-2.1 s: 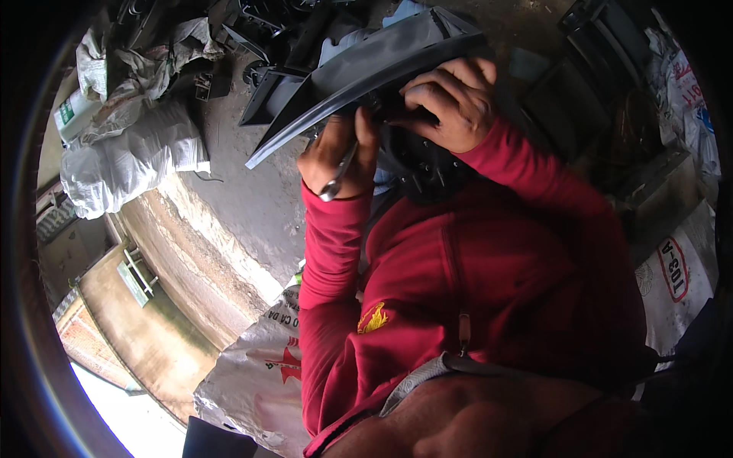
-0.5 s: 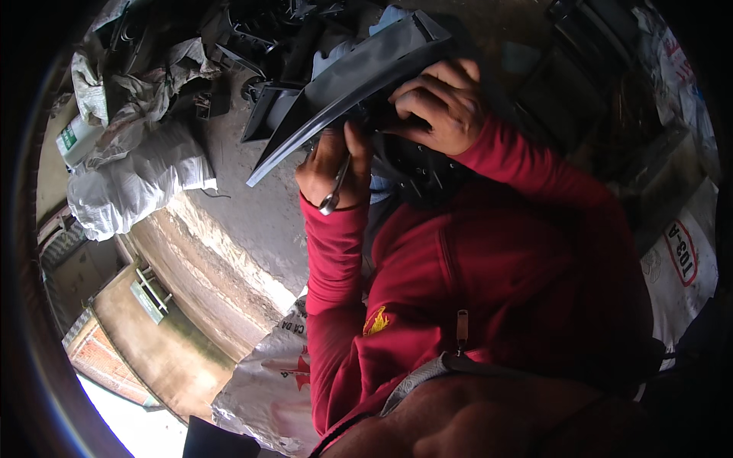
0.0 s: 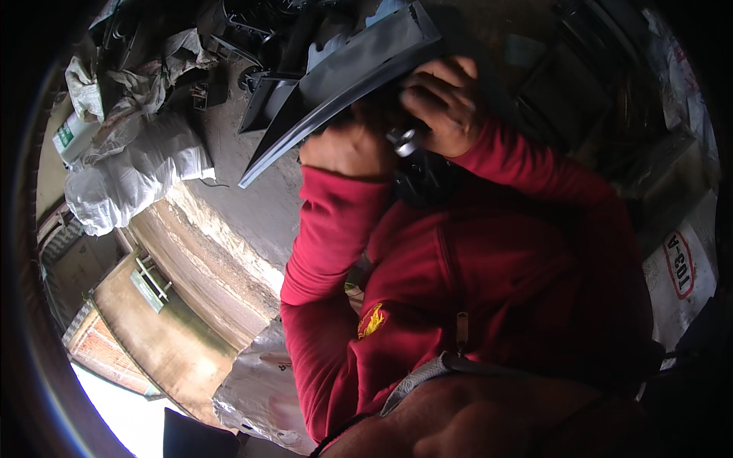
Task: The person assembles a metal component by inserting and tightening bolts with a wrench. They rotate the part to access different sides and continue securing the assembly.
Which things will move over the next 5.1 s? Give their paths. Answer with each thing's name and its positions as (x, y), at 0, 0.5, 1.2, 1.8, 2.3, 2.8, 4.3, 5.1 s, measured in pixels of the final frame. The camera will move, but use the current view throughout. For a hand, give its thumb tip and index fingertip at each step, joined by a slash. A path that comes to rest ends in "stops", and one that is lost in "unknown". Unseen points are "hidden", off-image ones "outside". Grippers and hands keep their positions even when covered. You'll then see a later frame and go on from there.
black plastic horn assembly with bolts: (366, 92) (389, 92) (390, 107) (406, 88) (353, 85) (231, 43) (259, 37) (259, 37)
silver wrench: (396, 136) (363, 167) (264, 250) (239, 232) (236, 130) (186, 90) (307, 157) (312, 136)
black rectangular horn flare: hidden hidden hidden hidden hidden hidden (597, 46) (573, 86)
left hand: (375, 111)/(372, 98) (366, 122)/(360, 114) (270, 197)/(306, 166) (265, 187)/(237, 178) (250, 126)/(234, 121) (198, 82)/(197, 93) (330, 161)/(313, 157) (315, 138)/(313, 140)
right hand: (394, 121)/(403, 99) (406, 112)/(432, 107) (429, 143)/(437, 138) (428, 163)/(423, 158) (447, 135)/(449, 125) (484, 65)/(476, 62) (538, 133)/(552, 109) (600, 105)/(603, 95)

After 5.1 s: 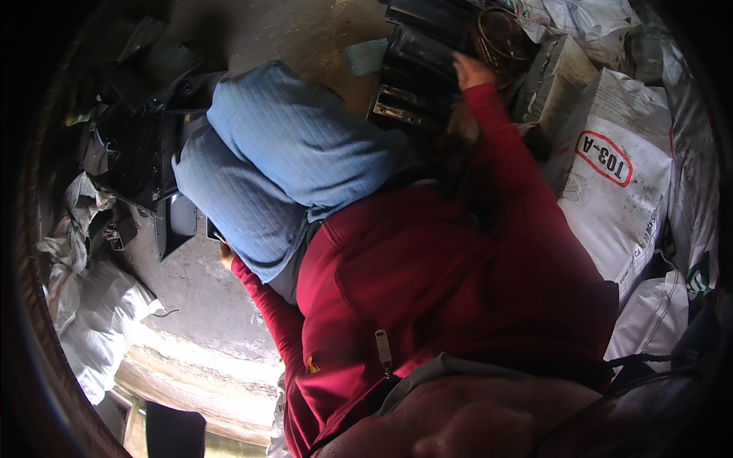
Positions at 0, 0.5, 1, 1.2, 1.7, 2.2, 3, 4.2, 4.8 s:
silver wrench: (221, 239) (298, 245) (285, 285) hidden hidden hidden hidden (194, 328) (216, 291)
black rectangular horn flare: (421, 60) (314, 97) (281, 150) (267, 164) (251, 189) (244, 164) (259, 193) (282, 228) (282, 221)
black horn throat with round flange: hidden hidden hidden hidden (351, 437) hidden hidden (208, 277) (218, 286)
left hand: (224, 240)/(224, 242) (300, 250)/(291, 241) (293, 292)/(290, 283) (261, 445)/(246, 439) (343, 427)/(347, 427) (337, 432)/(340, 435) (345, 455)/outside (250, 311)/(180, 305) (256, 287)/(199, 285)
right hand: (453, 63)/(451, 52) (262, 2)/outside (211, 170)/(207, 147) (202, 186)/(197, 164) (191, 220)/(186, 193) (189, 206)/(184, 185) (190, 241)/(190, 227) (258, 181)/(220, 189) (244, 170)/(211, 177)

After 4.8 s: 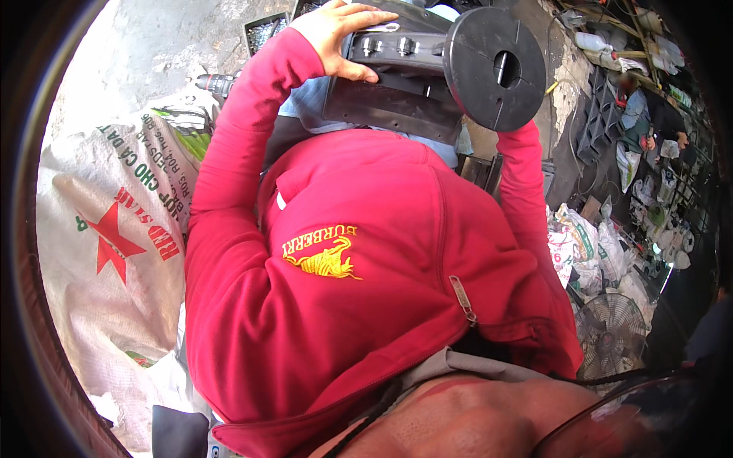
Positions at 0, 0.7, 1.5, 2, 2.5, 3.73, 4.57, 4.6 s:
silver wrench: (378, 27) (367, 21) (269, 34) stops
black rectangular horn flare: (389, 97) (396, 102) (413, 71) (424, 81) (428, 78) (405, 62) stops
black horn throat with round flange: (441, 60) (444, 70) (456, 92) (452, 102) (458, 98) (452, 76) stops
handful of silver bolts: hidden hidden hidden hidden (323, 22) outside hidden hidden
left hand: (373, 78)/(398, 13) (348, 77)/(377, 14) (258, 31)/(255, 35) (328, 28)/(328, 24) (331, 26)/(326, 30) outside (280, 35)/(274, 34) (283, 41)/(277, 40)
right hand: (468, 86)/(472, 58) (470, 90)/(476, 62) (484, 107)/(489, 84) (485, 121)/(493, 98) (482, 125)/(496, 94) (465, 165)/(435, 144) (420, 127)/(415, 149) (427, 128)/(420, 147)

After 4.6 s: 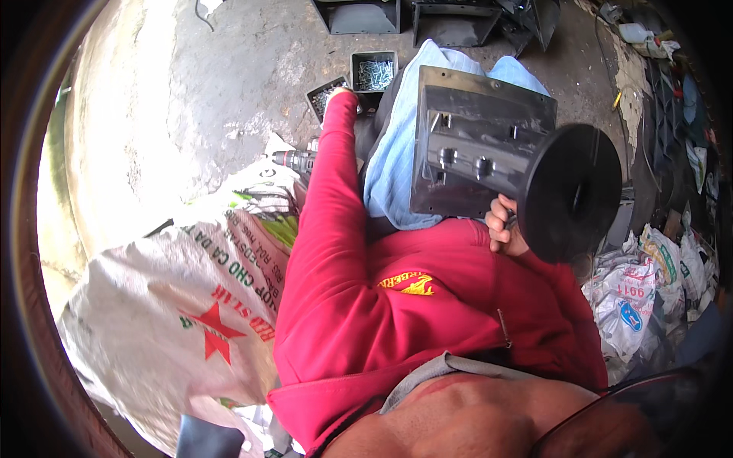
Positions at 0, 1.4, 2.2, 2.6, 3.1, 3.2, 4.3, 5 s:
black rectangular horn flare: (478, 134) (478, 134) (478, 134) (450, 182) (442, 181) (437, 182) (487, 190) (487, 190)
black horn throat with round flange: (518, 169) (518, 169) (518, 169) (515, 150) (509, 152) (509, 148) (505, 138) (505, 138)
handful of silver bolts: hidden (477, 208) (473, 224) hidden hidden hidden (462, 217) hidden
handful of small nuts: hidden (367, 138) (477, 232) hidden hidden hidden (463, 226) hidden
left hand: (352, 94)/(346, 93) (370, 148)/(368, 135) (461, 207)/(463, 195) (399, 174)/(400, 158) (400, 180)/(399, 171) (400, 181)/(400, 172) (456, 227)/(464, 215) (415, 191)/(423, 179)
right hand: (506, 198)/(500, 220) (491, 177)/(451, 179) (477, 189)/(454, 191) (459, 176)/(446, 179) (453, 165)/(466, 187) (453, 167)/(457, 182) (456, 194)/(425, 192) (447, 184)/(436, 184)

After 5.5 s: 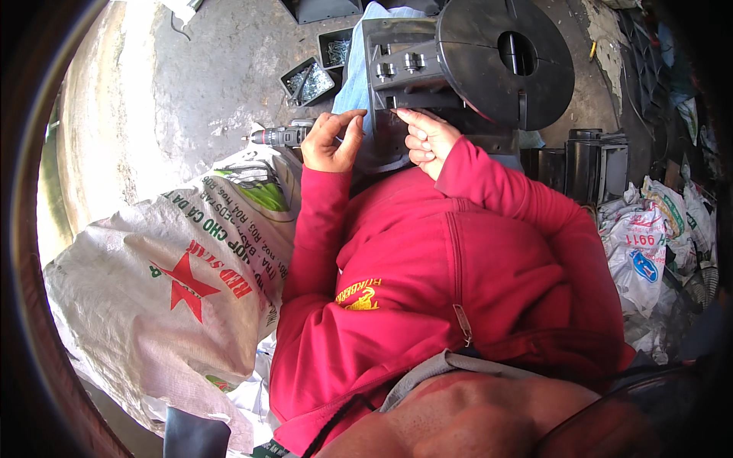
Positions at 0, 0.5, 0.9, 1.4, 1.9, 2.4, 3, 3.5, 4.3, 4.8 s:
black rectangular horn flare: (401, 97) (400, 95) (402, 94) (402, 97) (503, 139) (506, 141) (503, 138) (399, 124) (393, 117) (395, 114)
single silver bolt: (372, 120) (358, 124) (378, 106) hidden hidden hidden hidden (382, 102) (364, 112) (383, 100)
left hand: (357, 123)/(360, 114) (354, 121)/(349, 113) (376, 113)/(364, 103) (386, 109)/(389, 100) (382, 110)/(387, 100) (378, 111)/(373, 99) (381, 118)/(379, 100) (376, 112)/(371, 101) (358, 121)/(344, 110) (379, 109)/(373, 99)
right hand: (403, 109)/(400, 116) (411, 97)/(426, 126) (411, 98)/(422, 120) (408, 101)/(415, 117) (403, 110)/(410, 123) (407, 106)/(413, 123) (410, 103)/(410, 123) (402, 102)/(417, 120) stops

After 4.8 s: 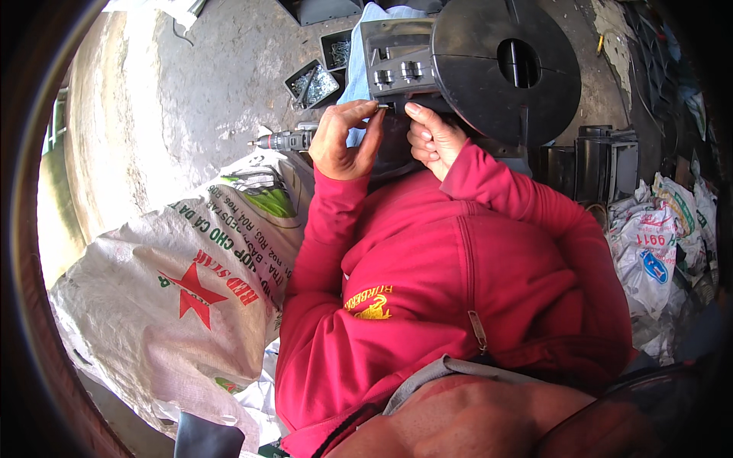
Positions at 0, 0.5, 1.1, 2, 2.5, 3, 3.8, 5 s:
black rectangular horn flare: (396, 120) (394, 119) (510, 147) (511, 147) (397, 140) (397, 116) (403, 46) (391, 50)
black horn throat with round flange: (460, 71) (453, 74) (446, 73) (444, 74) (449, 75) (452, 70) (473, 67) (457, 77)
left hand: (380, 115)/(372, 106) (379, 117)/(386, 109) (381, 119)/(384, 110) (379, 119)/(375, 106) (385, 117)/(377, 101) (389, 115)/(382, 107) (396, 116)/(387, 102) (390, 117)/(388, 107)

